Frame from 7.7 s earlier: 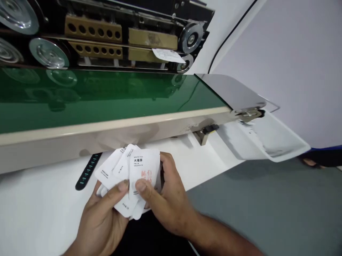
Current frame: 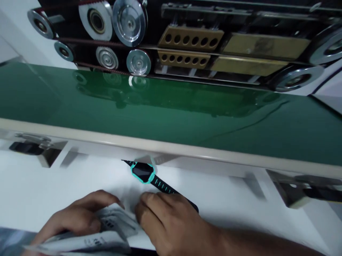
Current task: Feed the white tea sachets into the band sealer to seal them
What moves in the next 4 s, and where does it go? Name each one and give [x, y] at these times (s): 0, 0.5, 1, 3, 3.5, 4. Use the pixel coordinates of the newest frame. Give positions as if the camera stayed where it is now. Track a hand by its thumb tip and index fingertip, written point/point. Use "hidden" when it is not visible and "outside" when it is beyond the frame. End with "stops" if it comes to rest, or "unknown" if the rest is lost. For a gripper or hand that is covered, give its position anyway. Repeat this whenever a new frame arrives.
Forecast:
stack of white tea sachets: [91, 233] [118, 219] [146, 205] hidden hidden [144, 205]
black and teal wristwatch: [152, 179] [167, 170] [177, 185] stops
right hand: [146, 219]/[140, 214] [153, 197]/[144, 184] [163, 206]/[169, 187] unknown

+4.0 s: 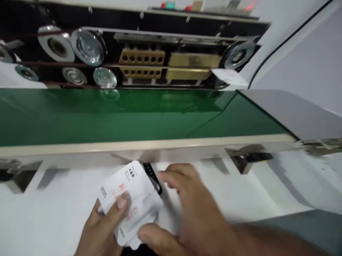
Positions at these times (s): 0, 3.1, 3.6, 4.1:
white tea sachet: hidden [310, 102] [248, 79] [210, 84]
right hand: [147, 219]/[161, 175] [321, 92]/outside [251, 78]/[258, 78] [159, 216]/[181, 171]

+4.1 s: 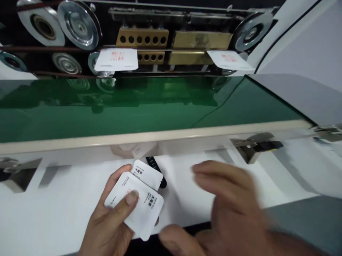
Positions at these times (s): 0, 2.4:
stack of white tea sachets: [136, 198] [137, 186]
right hand: [171, 210]/[194, 164] [204, 170]/[239, 140]

